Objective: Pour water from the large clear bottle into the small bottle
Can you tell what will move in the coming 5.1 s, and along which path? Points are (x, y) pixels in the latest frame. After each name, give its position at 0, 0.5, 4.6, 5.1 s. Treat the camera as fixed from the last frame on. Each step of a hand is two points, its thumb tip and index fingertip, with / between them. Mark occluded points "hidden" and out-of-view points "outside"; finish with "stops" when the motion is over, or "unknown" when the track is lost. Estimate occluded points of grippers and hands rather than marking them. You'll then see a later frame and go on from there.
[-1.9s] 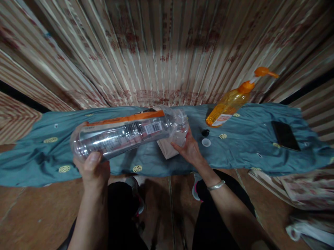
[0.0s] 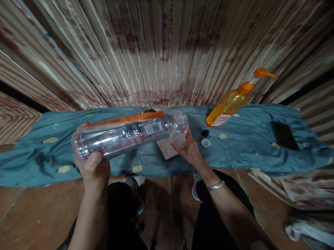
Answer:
left hand: (106, 151)/(91, 122) (106, 153)/(94, 128) (105, 155)/(97, 127) unknown

